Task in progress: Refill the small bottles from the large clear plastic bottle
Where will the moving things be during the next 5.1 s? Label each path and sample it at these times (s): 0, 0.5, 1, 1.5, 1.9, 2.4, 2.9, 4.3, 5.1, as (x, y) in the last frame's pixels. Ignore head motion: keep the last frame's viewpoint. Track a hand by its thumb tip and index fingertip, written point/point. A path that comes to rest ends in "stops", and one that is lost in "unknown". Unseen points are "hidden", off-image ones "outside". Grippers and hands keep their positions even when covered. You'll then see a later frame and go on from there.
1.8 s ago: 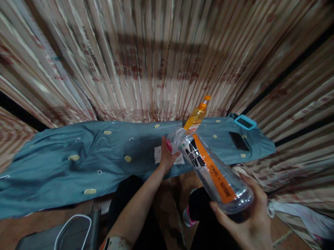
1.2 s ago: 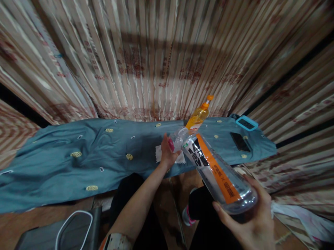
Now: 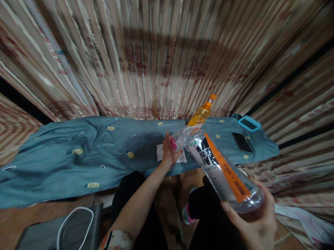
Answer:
right hand: (220, 196)/(250, 180) (220, 201)/(251, 183) (221, 204)/(255, 183) (221, 203)/(252, 185) (219, 205)/(251, 187) (221, 204)/(252, 188) (218, 204)/(251, 187) (221, 201)/(251, 182) (219, 201)/(250, 183)

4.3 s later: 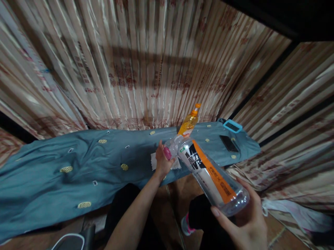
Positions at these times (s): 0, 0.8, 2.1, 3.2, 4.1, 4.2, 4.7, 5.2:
right hand: (212, 201)/(236, 180) (209, 202)/(235, 181) (211, 203)/(235, 182) (210, 202)/(235, 182) (210, 207)/(236, 181) (209, 208)/(236, 180) (211, 203)/(235, 178) (211, 202)/(238, 175)

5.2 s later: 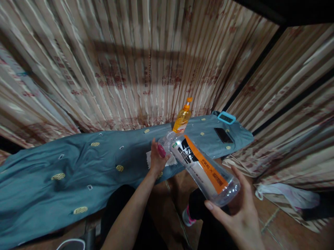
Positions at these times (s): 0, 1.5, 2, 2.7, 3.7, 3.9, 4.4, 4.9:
right hand: (204, 195)/(230, 167) (202, 199)/(232, 168) (203, 199)/(232, 168) (202, 199)/(232, 169) (202, 198)/(230, 170) (202, 198)/(231, 169) (202, 200)/(237, 169) (203, 197)/(233, 168)

